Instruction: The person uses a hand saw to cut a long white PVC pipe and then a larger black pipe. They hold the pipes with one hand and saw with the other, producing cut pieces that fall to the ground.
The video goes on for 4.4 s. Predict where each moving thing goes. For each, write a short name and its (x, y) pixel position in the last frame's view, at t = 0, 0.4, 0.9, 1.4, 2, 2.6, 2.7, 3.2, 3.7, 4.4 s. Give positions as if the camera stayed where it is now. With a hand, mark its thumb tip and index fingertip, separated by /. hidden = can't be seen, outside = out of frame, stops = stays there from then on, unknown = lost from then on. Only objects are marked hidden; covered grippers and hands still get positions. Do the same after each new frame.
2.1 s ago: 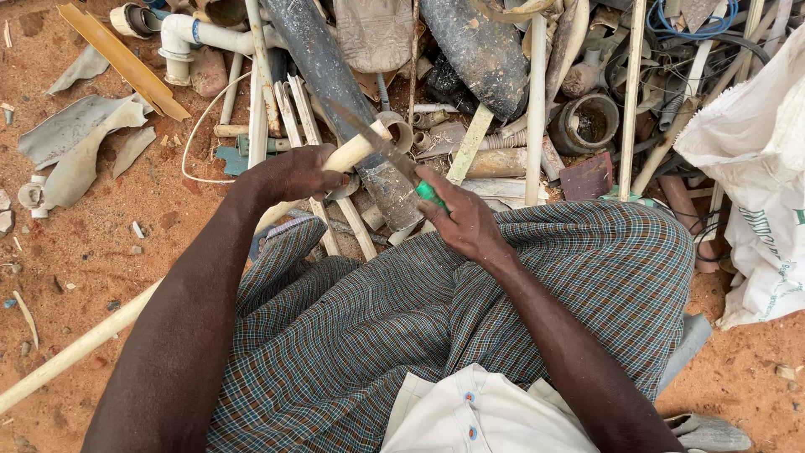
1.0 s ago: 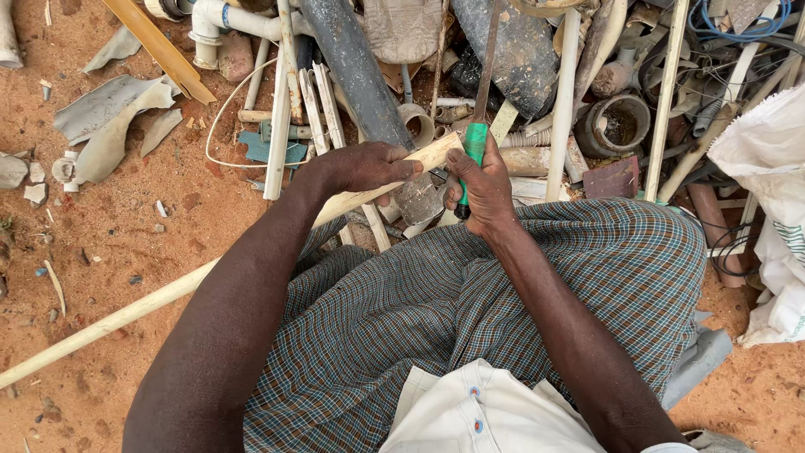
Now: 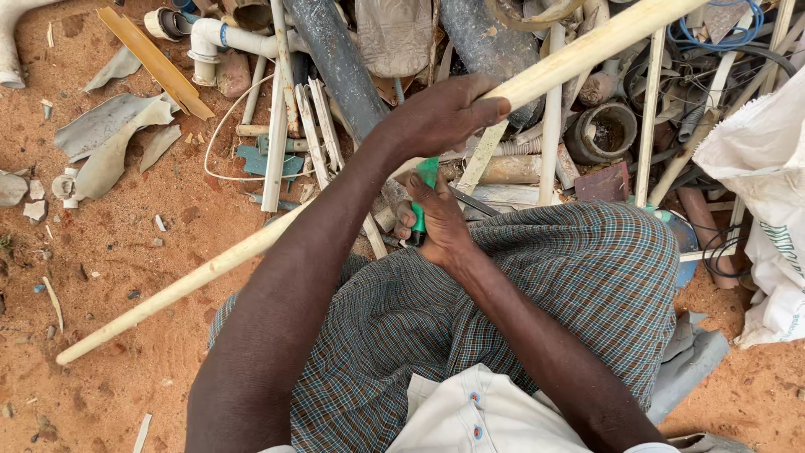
long cream PVC pipe: (409, 167) (442, 156) (450, 157) (347, 160) (353, 149) (348, 166) (345, 170) (338, 169) (343, 174) (352, 168)
green-handled saw knife: (430, 157) (465, 132) (561, 114) (554, 111) (469, 151) (411, 187) (485, 151) (499, 145) (485, 158) (424, 175)
left hand: (499, 107)/(494, 111) (475, 96)/(472, 72) (360, 232)/(351, 210) (352, 178)/(336, 179) (344, 170)/(330, 153) (347, 190)/(329, 170) (345, 194)/(330, 175) (335, 194)/(319, 172) (344, 196)/(328, 177) (366, 188)/(332, 174)
right hand: (419, 182)/(416, 169) (446, 162)/(433, 153) (544, 115)/(536, 102) (516, 139)/(530, 124) (464, 192)/(482, 162) (419, 218)/(431, 185) (470, 189)/(479, 168) (474, 184)/(480, 170) (465, 189)/(472, 181) (422, 213)/(426, 192)

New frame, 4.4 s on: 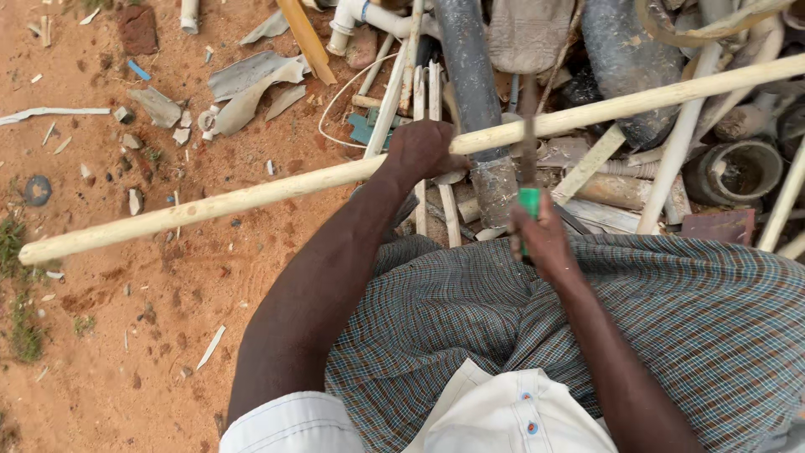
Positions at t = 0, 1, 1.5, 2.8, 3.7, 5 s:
long cream PVC pipe: (459, 145) (471, 46) outside outside outside outside
green-handled saw knife: (530, 166) (659, 157) (657, 150) (548, 174) (587, 206) (581, 198)
right hand: (517, 203)/(526, 185) (616, 188)/(619, 178) (619, 191)/(640, 167) (523, 234)/(561, 191) (549, 219)/(588, 199) (559, 211)/(600, 184)

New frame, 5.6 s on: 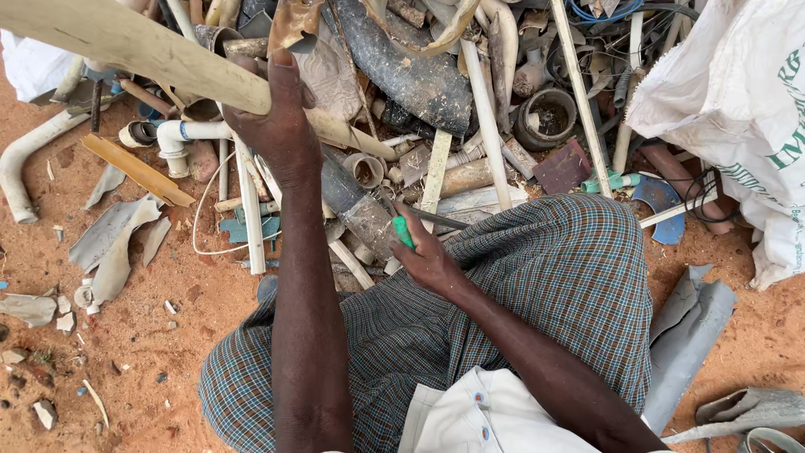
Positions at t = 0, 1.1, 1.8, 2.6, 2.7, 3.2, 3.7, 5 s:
long cream PVC pipe: (201, 72) (184, 183) (199, 189) (207, 224) (213, 220) (163, 252) (256, 199) (493, 31)
green-handled saw knife: (392, 214) (389, 236) (380, 233) (396, 212) (370, 199) (353, 230) (425, 176) outside
left hand: (278, 59)/(270, 77) (264, 155)/(252, 165) (276, 154)/(273, 165) (83, 263)/(93, 253) (93, 262)/(98, 253) (189, 223)/(166, 223) (161, 198)/(147, 187) (590, 136)/(569, 125)
right hand: (391, 244)/(401, 200) (390, 262)/(394, 223) (386, 263)/(389, 224) (400, 238)/(404, 196) (394, 234)/(395, 187) (385, 268)/(377, 226) (422, 221)/(437, 167) (611, 23)/outside

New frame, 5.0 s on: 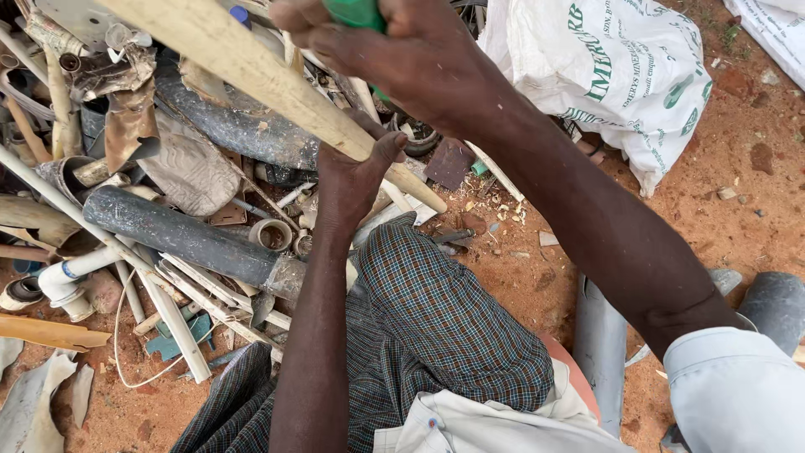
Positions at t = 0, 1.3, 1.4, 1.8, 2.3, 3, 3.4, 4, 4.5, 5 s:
long cream PVC pipe: (270, 82) (382, 142) (361, 162) (422, 190) (533, 288) (593, 209) (659, 211) (584, 250) stops
green-handled saw knife: (350, 10) (564, 181) (569, 199) (609, 181) (690, 203) outside outside (697, 256) (540, 237) (461, 204)
left hand: (401, 139)/(382, 135) (143, 163)/(172, 130) (159, 155)/(186, 129) (113, 177)/(145, 156) (542, 309)/(531, 281) (529, 332)/(521, 277) (443, 220)/(421, 181) (383, 225)/(392, 193) (251, 226)/(254, 209) (230, 288)/(236, 282)
right hand: (330, 53)/(314, 16) (567, 216)/(564, 178) (585, 231)/(585, 196) (639, 212)/(642, 182) (765, 227)/(791, 216) (759, 220)/(757, 212) (771, 220)/(785, 219) (670, 279)/(683, 272) (540, 275)/(546, 263) (465, 230)/(469, 227)

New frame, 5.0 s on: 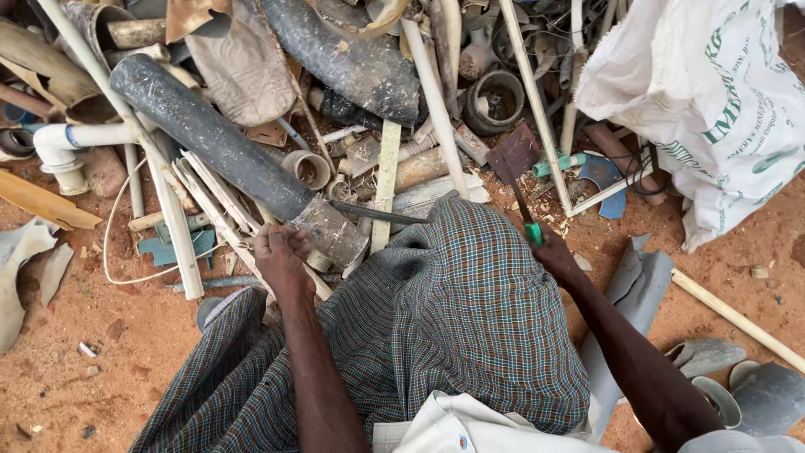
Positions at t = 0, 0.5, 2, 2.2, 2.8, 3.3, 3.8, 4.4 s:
green-handled saw knife: (523, 208) (449, 136) (510, 103) (514, 90) (381, 188) (383, 180) (341, 247) (262, 317)
wide dark grey pipe with socket end: (235, 157) (206, 155) (179, 201) (178, 223) (163, 223) (161, 268) (211, 290) (195, 283)
left hand: (274, 231)/(282, 225) (306, 232)/(306, 227) (251, 298)/(232, 306) (220, 325)/(214, 323) (207, 320)/(187, 308) (71, 319)/(72, 295) (132, 357)/(125, 340) (139, 341)/(125, 325)
right hand: (521, 236)/(522, 233) (439, 184)/(445, 170) (497, 148)/(500, 135) (503, 133)/(504, 112) (416, 234)/(409, 188) (407, 238)/(405, 189) (367, 291)/(357, 242) (303, 369)/(290, 320)

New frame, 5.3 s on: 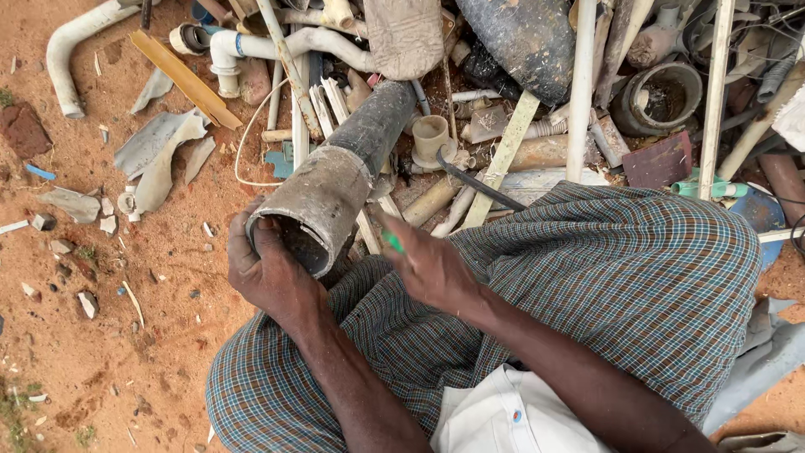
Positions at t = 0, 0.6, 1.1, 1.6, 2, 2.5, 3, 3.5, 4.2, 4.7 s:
green-handled saw knife: (375, 220) (377, 226) (374, 188) (353, 153) (410, 183) (410, 167) (392, 174) (372, 196) (401, 164) (401, 162)
wide dark grey pipe with socket end: (350, 161) (346, 162) (346, 149) (357, 132) (351, 143) (349, 139) (337, 148) (339, 159) (363, 157) (369, 163)
left hand: (265, 221)/(261, 204) (260, 220)/(257, 204) (256, 166)/(237, 146) (295, 128)/(262, 121) (278, 141)/(250, 139) (263, 152)/(238, 145) (241, 174)/(229, 170) (233, 198)/(244, 199) (278, 211)/(273, 201) (274, 209)/(271, 195)
right hand: (394, 250)/(395, 208) (396, 240)/(392, 198) (399, 239)/(401, 190) (392, 229)/(394, 176) (420, 221)/(429, 178) (407, 208)/(411, 164) (398, 215)/(397, 181) (385, 222)/(383, 194) (415, 188)/(416, 164) (408, 179)/(411, 150)

